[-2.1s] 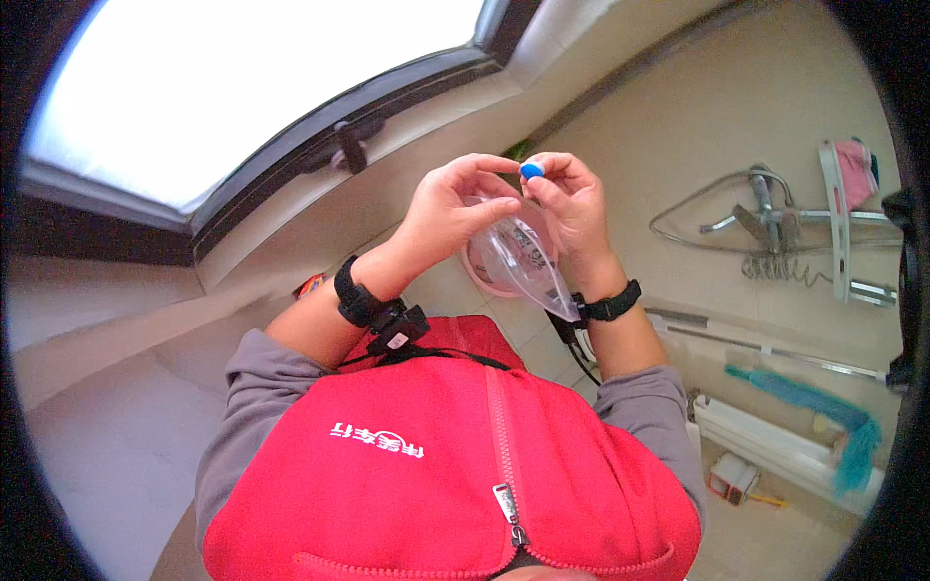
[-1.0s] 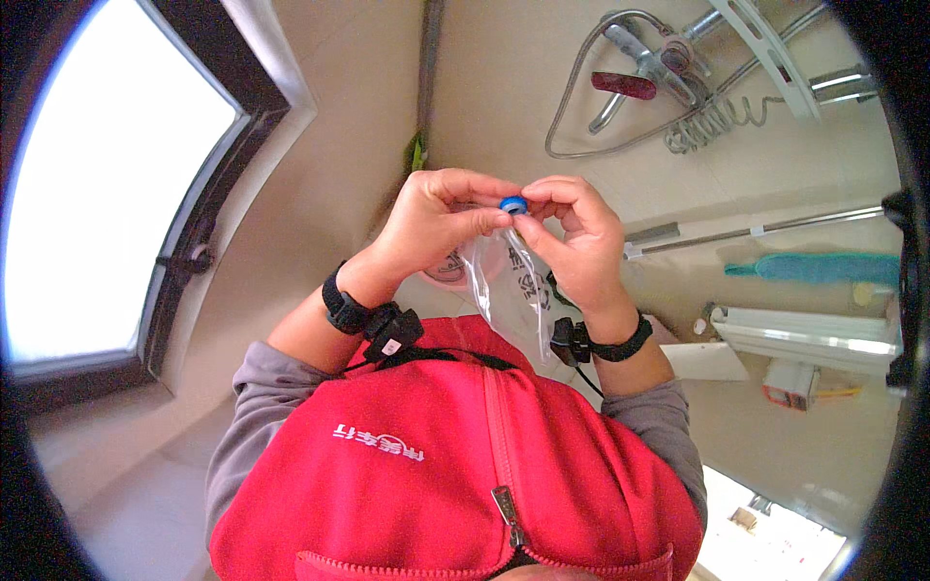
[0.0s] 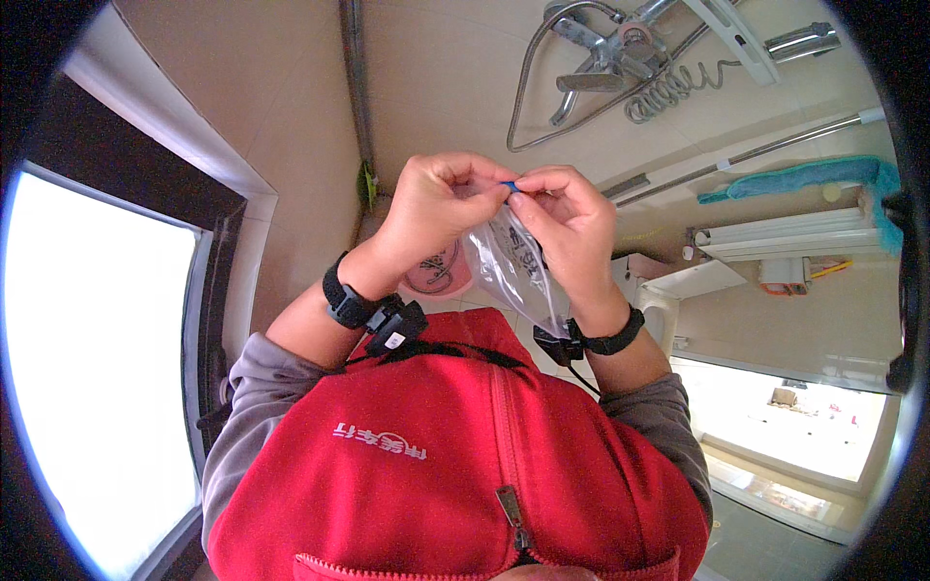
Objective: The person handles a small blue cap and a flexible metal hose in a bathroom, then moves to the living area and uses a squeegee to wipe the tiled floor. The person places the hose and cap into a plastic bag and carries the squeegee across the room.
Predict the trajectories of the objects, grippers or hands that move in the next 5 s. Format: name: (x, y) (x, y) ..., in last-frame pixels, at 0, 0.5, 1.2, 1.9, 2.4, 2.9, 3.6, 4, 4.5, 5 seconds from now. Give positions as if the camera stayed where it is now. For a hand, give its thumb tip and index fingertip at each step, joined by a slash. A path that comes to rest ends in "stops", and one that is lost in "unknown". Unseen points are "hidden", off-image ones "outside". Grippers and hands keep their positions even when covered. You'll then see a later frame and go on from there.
clear printed plastic bag: (513, 264) (515, 291) (502, 311) (453, 308) (450, 300) (550, 265) (538, 230) (551, 224) (597, 229) (600, 240)
small blue cap: (510, 186) (518, 200) (520, 215) (475, 206) (462, 201) (557, 190) (540, 161) (574, 149) (609, 157) (620, 175)
small blue cap: hidden hidden hidden hidden hidden (748, 56) (731, 52) (771, 34) (631, 160) (626, 184)
left hand: (504, 188)/(511, 180) (511, 201)/(518, 176) (516, 212)/(525, 184) (467, 200)/(481, 187) (456, 200)/(462, 199) (555, 187)/(552, 182) (537, 158)/(537, 155) (572, 150)/(576, 139) (602, 169)/(603, 155) (613, 191)/(617, 172)
right hand: (516, 199)/(522, 185) (511, 219)/(521, 189) (512, 236)/(530, 200) (480, 237)/(496, 182) (541, 209)/(553, 175) (784, 125)/(784, 117) (734, 48)/(730, 39) (774, 39)/(766, 25) (640, 167)/(643, 153) (628, 191)/(643, 174)

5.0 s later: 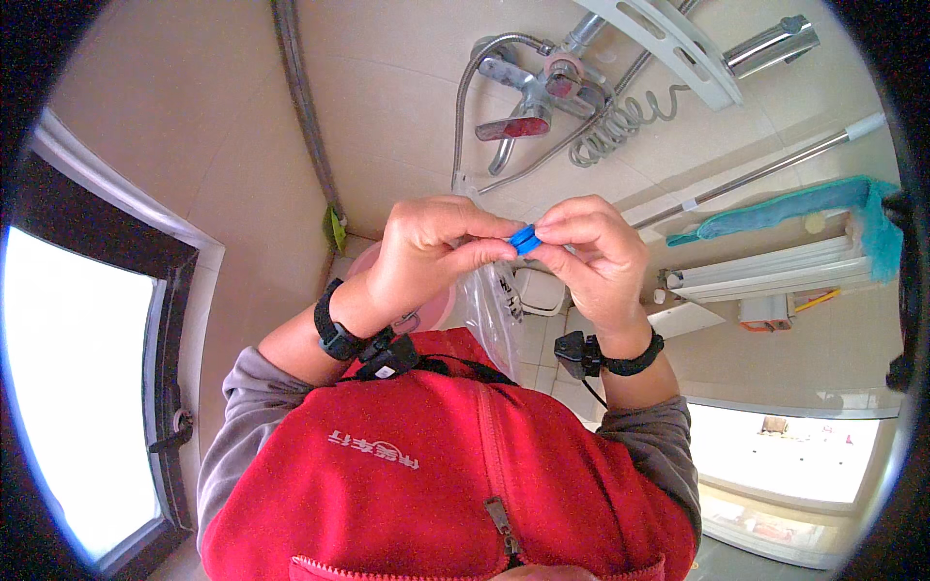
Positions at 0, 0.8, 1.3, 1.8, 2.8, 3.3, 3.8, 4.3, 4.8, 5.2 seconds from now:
clear printed plastic bag: (493, 311) (493, 306) (494, 304) (445, 293) (416, 274) (418, 271) (421, 272) (367, 323) (346, 389) (334, 408)
small blue cap: (520, 235) (513, 238) (520, 235) (713, 42) hidden hidden hidden hidden hidden hidden
small blue cap: (529, 244) (524, 242) (529, 236) (722, 41) (700, 91) (703, 87) hidden hidden hidden hidden
left hand: (511, 255)/(516, 231) (506, 254)/(513, 228) (501, 250)/(503, 224) (453, 215)/(453, 206) (422, 202)/(420, 193) (422, 199)/(424, 190) (410, 213)/(412, 200) (341, 330)/(339, 324) (324, 404)/(324, 397) (318, 422)/(312, 416)
right hand: (531, 253)/(545, 233) (521, 259)/(538, 213) (532, 247)/(543, 216) (719, 50)/(718, 33) (719, 88)/(696, 83) (717, 81)/(702, 76) (785, 62)/(778, 44) (536, 311)/(531, 304) (475, 373)/(475, 370) (415, 343)/(416, 337)

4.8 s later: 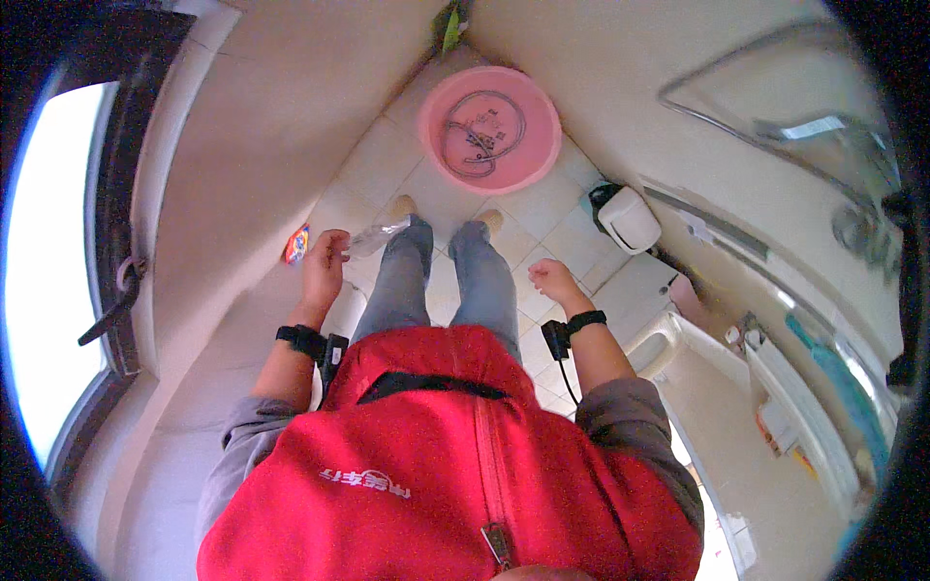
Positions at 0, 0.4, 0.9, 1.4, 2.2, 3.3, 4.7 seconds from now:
clear printed plastic bag: (375, 237) (352, 238) (362, 232) (414, 256) (447, 176) hidden (330, 198)
flexible metal hose: (482, 134) (482, 134) (480, 125) (601, 102) (727, 327) (378, 244) (359, 197)
left hand: (340, 247)/(343, 238) (327, 251)/(323, 241) (337, 240)/(335, 232) (412, 207)/(412, 193) (488, 109)/(496, 79) (393, 235)/(399, 218) (341, 245)/(339, 232)
right hand: (530, 277)/(530, 273) (478, 193)/(483, 187) (471, 168)/(471, 160) (623, 118)/(604, 115) unknown

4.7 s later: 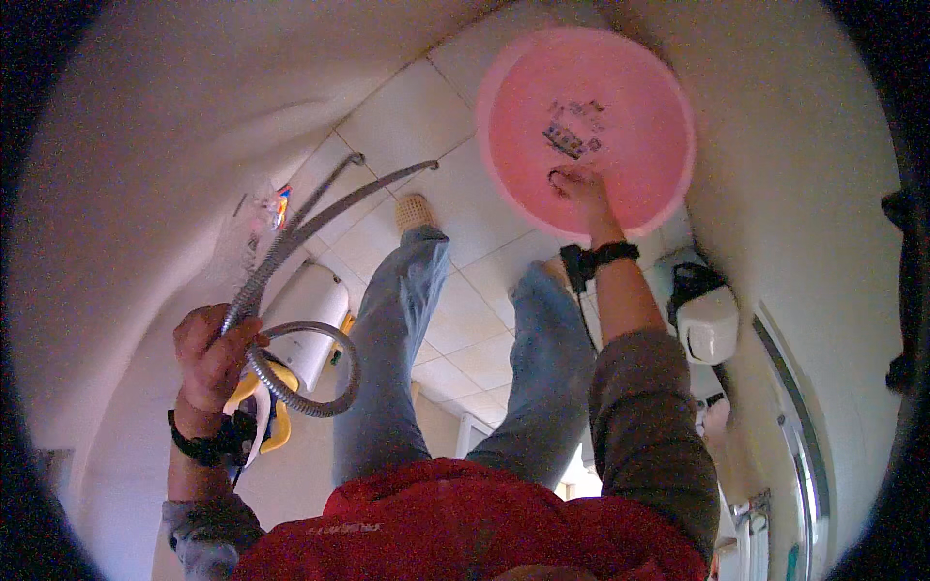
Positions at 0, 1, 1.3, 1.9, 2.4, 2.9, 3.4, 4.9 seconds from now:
clear printed plastic bag: (247, 240) hidden hidden outside hidden hidden hidden hidden

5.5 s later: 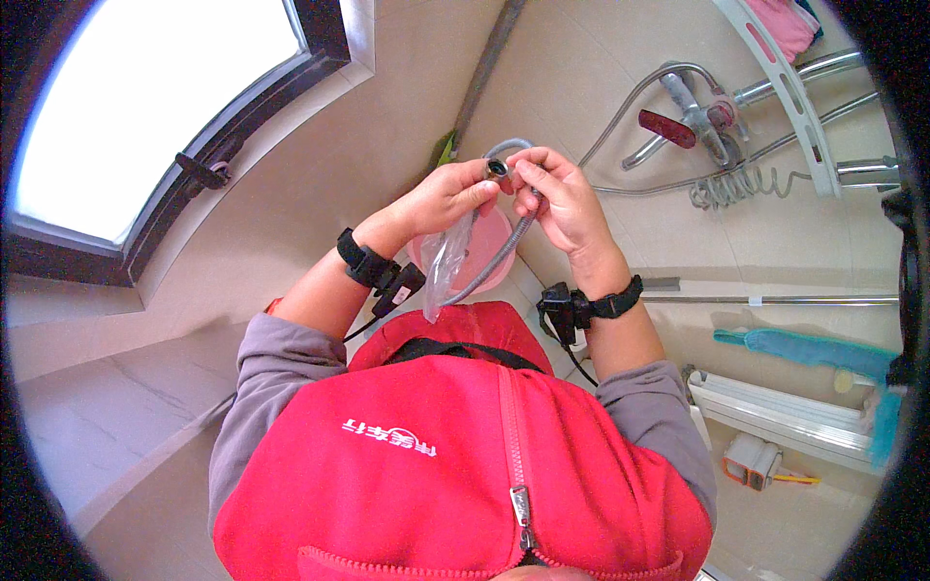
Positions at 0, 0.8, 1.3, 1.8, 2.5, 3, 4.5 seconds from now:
clear printed plastic bag: (448, 264) (453, 271) (464, 272) (474, 254) (437, 240) (440, 235) (510, 251)
flexible metal hose: (516, 235) (518, 245) (522, 248) (525, 239) (508, 242) (499, 223) (561, 251)
small black rubber washer: (497, 168) (493, 190) (500, 198) (508, 192) hidden hidden (582, 196)
left hand: (496, 185)/(504, 190) (498, 207)/(502, 182) (498, 210)/(505, 193) (502, 210)/(507, 183) (493, 204)/(506, 182) (491, 179)/(487, 170) (517, 191)/(527, 162)
right hand: (524, 164)/(513, 163) (501, 202)/(505, 191) (510, 208)/(507, 201) (515, 194)/(520, 190) (507, 190)/(498, 184) (519, 173)/(506, 162) (573, 198)/(567, 195)

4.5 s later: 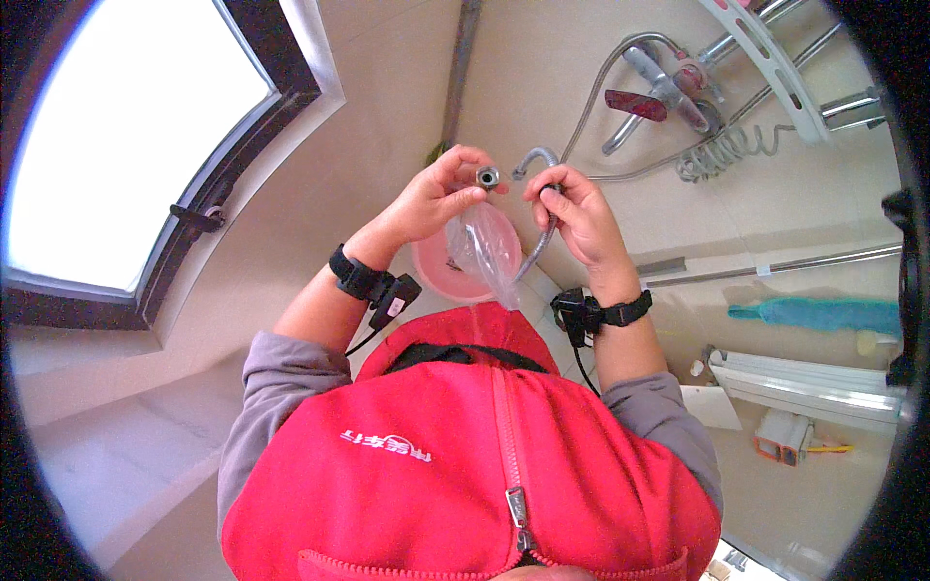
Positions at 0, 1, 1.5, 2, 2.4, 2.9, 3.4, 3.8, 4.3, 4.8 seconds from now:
clear printed plastic bag: (487, 254) (467, 259) (460, 261) (461, 274) (417, 306) (400, 312) (443, 362) (455, 331) (443, 293) (452, 285)
flexible metal hose: (538, 247) (478, 217) (484, 231) (487, 220) (460, 236) (484, 277) (507, 303) (527, 290) (524, 282) (532, 272)
small black rubber washer: (551, 189) (831, 116) hidden hidden hidden hidden hidden hidden hidden hidden
left hand: (485, 194)/(491, 164) (471, 201)/(474, 195) (466, 203)/(473, 194) (485, 219)/(493, 210) (454, 265)/(467, 258) (437, 259)/(447, 251) (495, 313)/(499, 315) (516, 299)/(516, 305) (514, 278)/(508, 285) (520, 265)/(517, 274)
right hand: (542, 192)/(537, 190) (831, 122)/(835, 122) (808, 105)/(810, 105) (564, 210)/(557, 207) (471, 226)/(459, 237) (489, 245)/(490, 244) (494, 316)/(498, 296) (518, 310)/(525, 303) (514, 290)/(521, 291) (522, 271)/(526, 275)

